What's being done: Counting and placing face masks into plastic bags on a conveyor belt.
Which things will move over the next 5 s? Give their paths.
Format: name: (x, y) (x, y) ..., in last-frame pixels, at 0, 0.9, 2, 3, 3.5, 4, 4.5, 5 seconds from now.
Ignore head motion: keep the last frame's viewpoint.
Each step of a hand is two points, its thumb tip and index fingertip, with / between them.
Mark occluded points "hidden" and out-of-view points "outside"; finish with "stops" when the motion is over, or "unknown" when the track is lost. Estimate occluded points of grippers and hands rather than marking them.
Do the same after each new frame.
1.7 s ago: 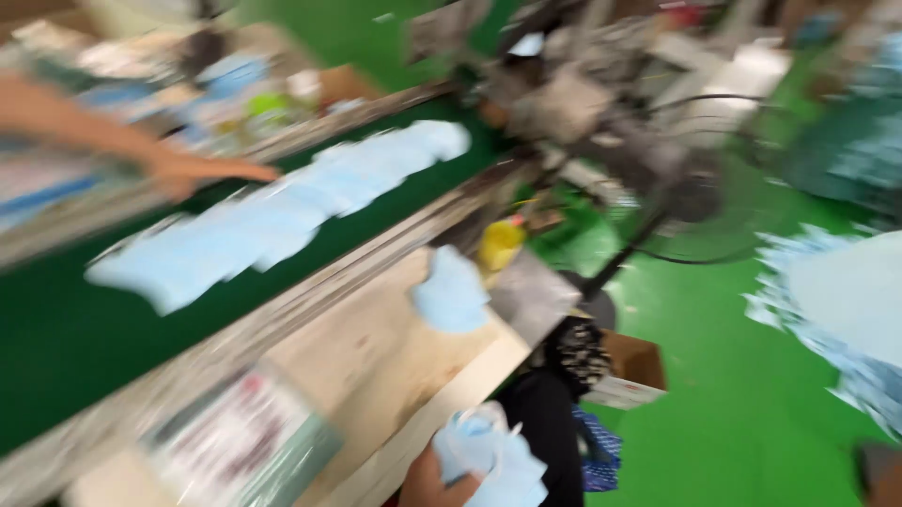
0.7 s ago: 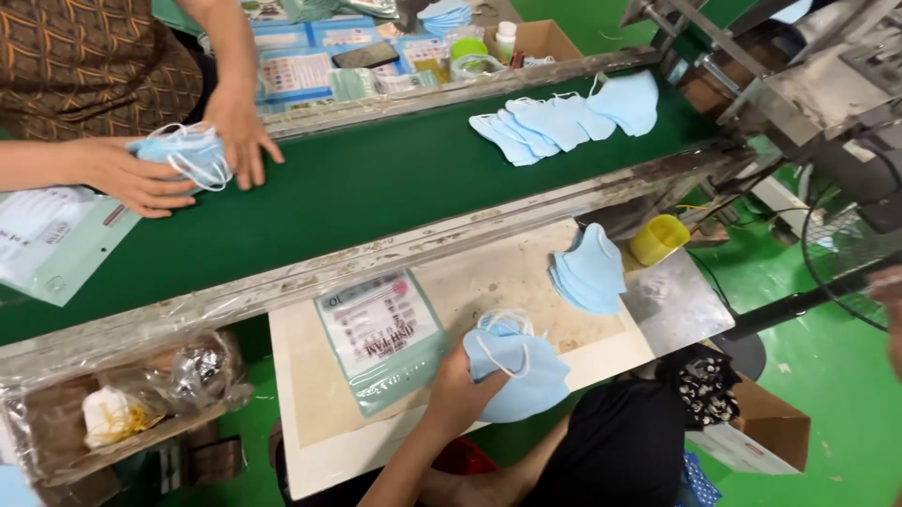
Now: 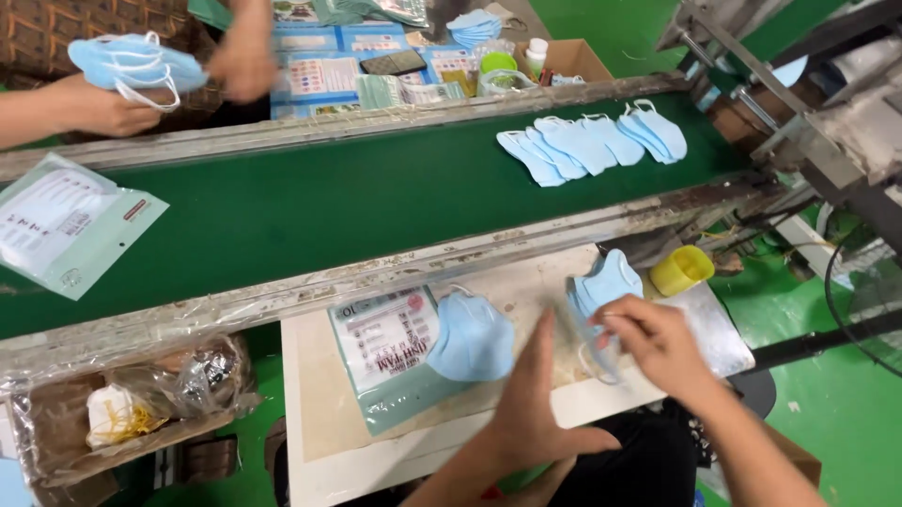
stack of blue face masks: (469, 338) (469, 338) (469, 338) (469, 338) (484, 329) (492, 332) (479, 354) (497, 362)
single blue face mask: (592, 335) (491, 378) (492, 374) (694, 333) (663, 340) stops
single blue face mask: hidden hidden hidden hidden hidden (608, 283) (642, 277) (507, 356)
left hand: (604, 430)/(545, 317) (464, 403)/(471, 388) (467, 396)/(473, 382) (475, 347)/(421, 313) (462, 343)/(439, 319) (463, 350)/(460, 337) (467, 371)/(455, 345) (484, 377)/(487, 356)
right hand: (607, 323)/(598, 321) (581, 167)/(582, 165) (584, 168)/(584, 166) (726, 353)/(695, 350) (518, 276)/(512, 247) (569, 268)/(580, 247) (649, 293)/(650, 297) (509, 433)/(496, 382)

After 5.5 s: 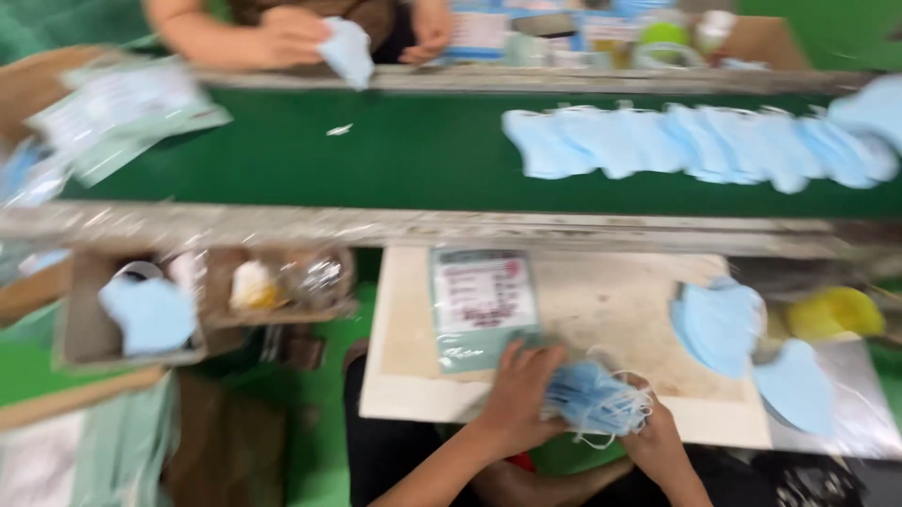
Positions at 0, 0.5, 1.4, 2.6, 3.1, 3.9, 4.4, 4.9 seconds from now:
stack of blue face masks: (598, 399) (575, 406) (579, 429) hidden (543, 419) hidden hidden (372, 188)
printed plastic mask bag: (483, 307) (483, 307) (476, 318) (566, 371) (536, 417) (504, 460) (500, 418) (361, 191)
left hand: (567, 420)/(563, 348) (568, 422)/(552, 356) (475, 368)/(478, 362) (561, 425)/(554, 393) unknown
right hand: (608, 424)/(603, 388) (579, 421)/(574, 388) (598, 405)/(601, 378) unknown

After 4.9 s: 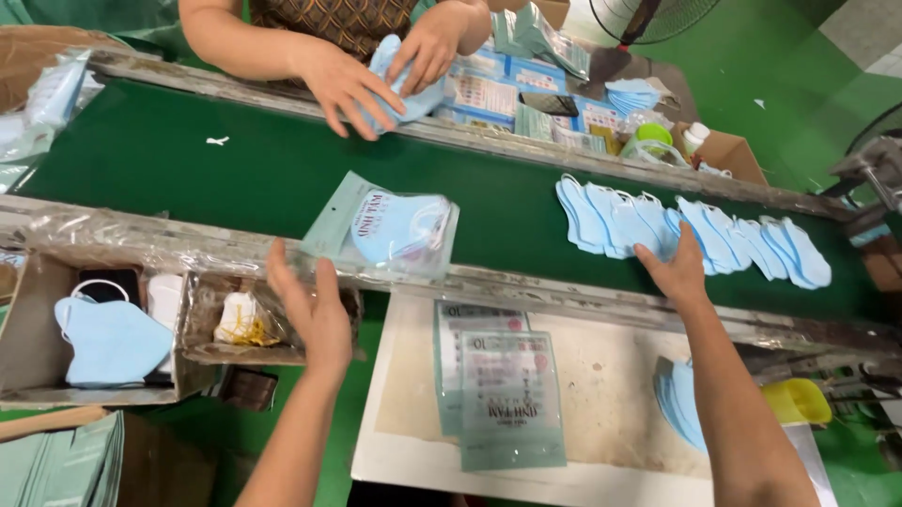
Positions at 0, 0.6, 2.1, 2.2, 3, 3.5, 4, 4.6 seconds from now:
stack of blue face masks: (620, 221) (603, 212) (576, 452) (571, 420) (581, 432) (577, 423) (671, 459) (584, 482)
printed plastic mask bag: (510, 399) (510, 399) (510, 399) (510, 399) (510, 399) (510, 399) (510, 390) (545, 396)
left hand: (327, 264)/(289, 242) (500, 363)/(493, 332) (540, 470)/(529, 386) (529, 461)/(523, 392) (523, 438)/(522, 426) (543, 443)/(541, 401) (490, 458)/(483, 443) (555, 451)/(551, 448)
right hand: (634, 251)/(680, 223) (603, 235)/(615, 215) (547, 473)/(564, 410) (561, 472)/(585, 404) (571, 498)/(576, 414) (564, 442)/(562, 428) (670, 444)/(669, 424) (587, 448)/(580, 436)

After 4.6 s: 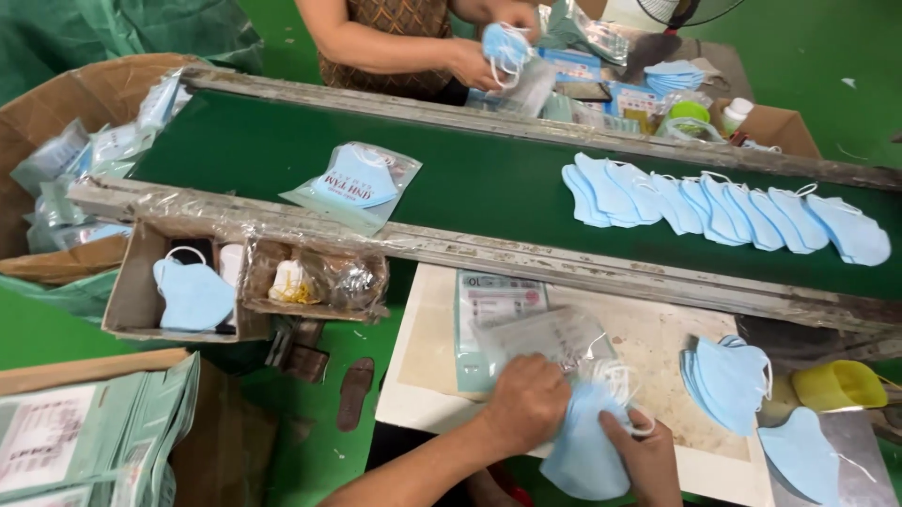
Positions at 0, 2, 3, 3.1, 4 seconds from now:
stack of blue face masks: (592, 439) hidden (505, 459) (511, 452) (345, 174)
printed plastic mask bag: (543, 345) (511, 472) (514, 448) (522, 437) (341, 179)
left hand: (559, 404)/(555, 401) (508, 468)/(503, 462) (510, 422)/(504, 425) (516, 416)/(513, 421) (421, 356)/(412, 332)

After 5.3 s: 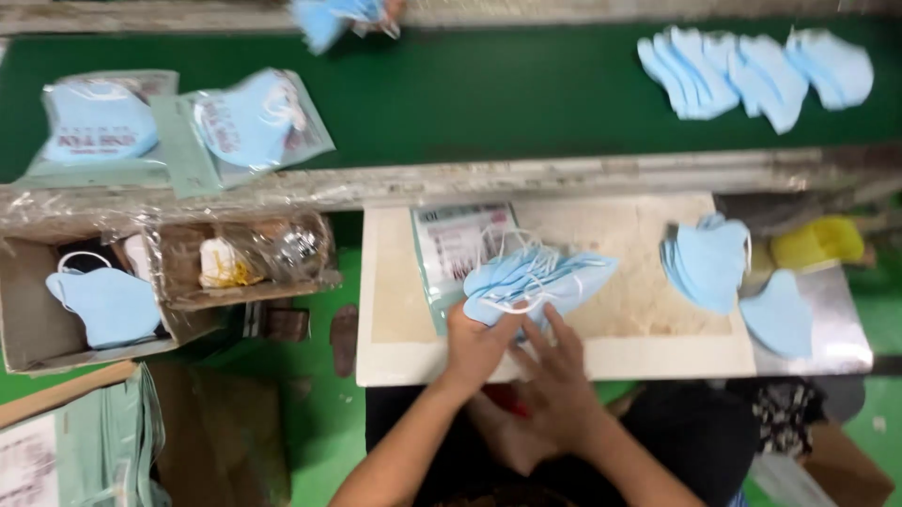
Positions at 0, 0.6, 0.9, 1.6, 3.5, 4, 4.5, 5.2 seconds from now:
stack of blue face masks: (533, 284) (529, 358) (521, 349) (581, 345) hidden hidden hidden (294, 118)
printed plastic mask bag: (462, 253) (462, 253) (462, 253) (476, 258) (494, 243) (493, 318) (491, 410) (273, 131)
left hand: (525, 306)/(524, 285) (506, 383)/(485, 305) (524, 378)/(477, 304) (469, 340)/(471, 326) (531, 311)/(512, 287) unknown
right hand: (528, 369)/(539, 325) (549, 368)/(549, 324) (529, 381)/(524, 326) (599, 340)/(598, 333) unknown

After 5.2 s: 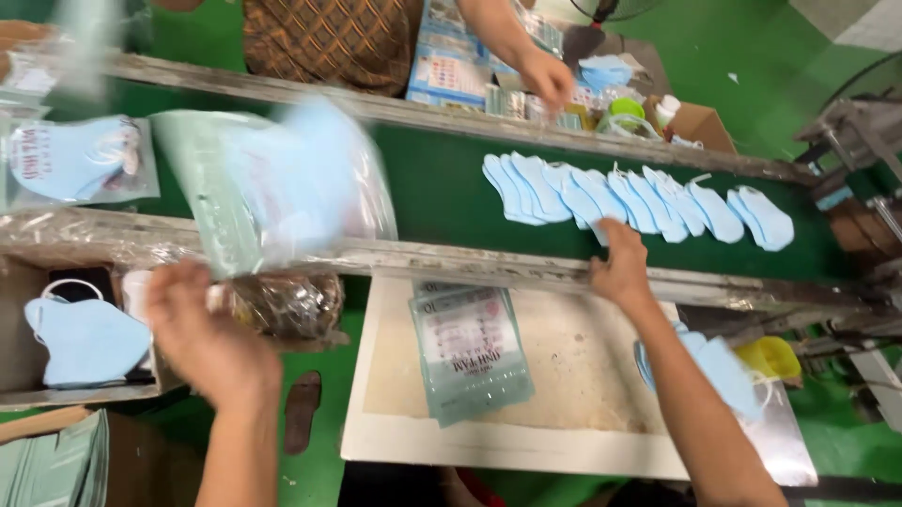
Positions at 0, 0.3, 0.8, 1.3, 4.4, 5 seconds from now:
stack of blue face masks: (296, 176) (163, 82) (163, 82) (163, 82) hidden hidden
printed plastic mask bag: (275, 186) (171, 87) (171, 87) (171, 87) hidden hidden
stack of blue face masks: (552, 192) (545, 188) (530, 149) (460, 350) (550, 387) (559, 387)
single blue face mask: hidden hidden hidden hidden (693, 206) (839, 432)
left hand: (204, 288)/(201, 281) (206, 362)/(184, 343) (382, 354)/(359, 325) (452, 383)/(443, 363) (519, 453)/(513, 423) (530, 428)/(524, 407)
right hand: (593, 259)/(595, 228) (606, 215)/(608, 189) (516, 195)/(524, 160) (452, 430)/(458, 394) (685, 234)/(689, 234) (830, 457)/(830, 470)

